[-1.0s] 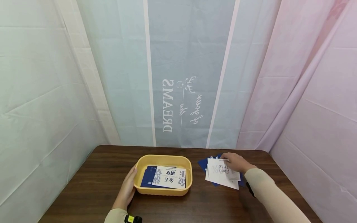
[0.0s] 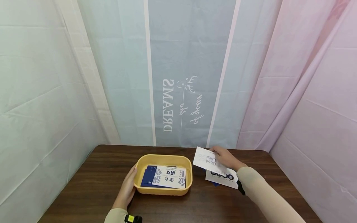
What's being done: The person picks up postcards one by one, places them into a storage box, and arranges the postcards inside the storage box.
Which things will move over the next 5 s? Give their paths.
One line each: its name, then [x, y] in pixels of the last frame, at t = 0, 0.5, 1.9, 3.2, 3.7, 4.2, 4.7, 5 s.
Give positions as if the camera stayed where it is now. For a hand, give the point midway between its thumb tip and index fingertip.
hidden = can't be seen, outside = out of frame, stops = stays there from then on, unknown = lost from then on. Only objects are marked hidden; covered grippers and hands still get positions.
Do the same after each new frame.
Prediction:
white "Good Luck" postcard: [211, 162] [194, 162] [158, 174] [156, 179] stops
right hand: [215, 154] [198, 154] [162, 165] [161, 178] [164, 177] [169, 173] [182, 167] [192, 164]

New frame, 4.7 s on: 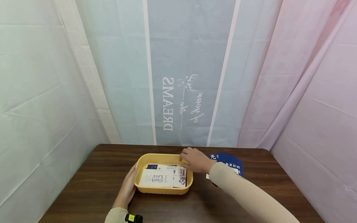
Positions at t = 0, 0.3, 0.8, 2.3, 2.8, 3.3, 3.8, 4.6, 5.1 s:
white postcard with four blue circles: [234, 172] [234, 172] [234, 172] [222, 173] [221, 169] [220, 168] [215, 160] [187, 162] [172, 164]
right hand: [183, 165] [193, 163] [210, 167] [226, 175] [221, 169] [221, 161] [217, 154] [191, 155] [176, 157]

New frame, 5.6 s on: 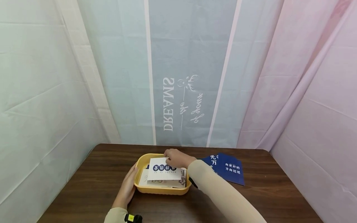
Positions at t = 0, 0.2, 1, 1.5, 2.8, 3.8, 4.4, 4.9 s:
white postcard with four blue circles: [165, 169] [162, 169] [159, 174] stops
right hand: [166, 160] [164, 161] [160, 169] [161, 170] [168, 171] [193, 162] [220, 168] [232, 169]

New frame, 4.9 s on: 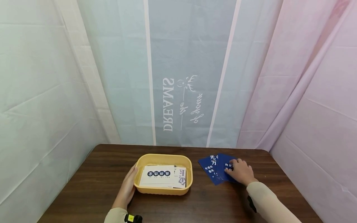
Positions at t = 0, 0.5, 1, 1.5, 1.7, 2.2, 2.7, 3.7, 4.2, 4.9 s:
blue postcard with two lines of white text: [229, 170] [231, 169] [231, 169] [232, 169] [233, 169] [234, 169] [234, 169] [207, 160] [192, 158] [168, 165]
right hand: [232, 169] [241, 170] [241, 173] unknown

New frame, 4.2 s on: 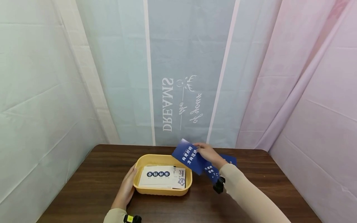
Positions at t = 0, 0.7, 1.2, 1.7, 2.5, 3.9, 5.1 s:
blue postcard with two lines of white text: [191, 157] [168, 164] [167, 174] [170, 177] stops
right hand: [197, 148] [171, 155] [169, 165] [172, 172] [175, 176] [176, 167] [221, 164]

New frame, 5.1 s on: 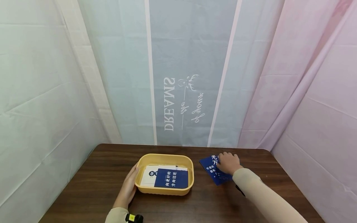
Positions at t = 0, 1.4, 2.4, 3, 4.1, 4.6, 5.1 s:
blue postcard with three lines of small text: [228, 175] [229, 167] [227, 163] [220, 156] [179, 161] [173, 168] [172, 169]
right hand: [222, 164] [237, 166] [239, 159] [230, 151] [183, 153] [173, 162] [174, 167]

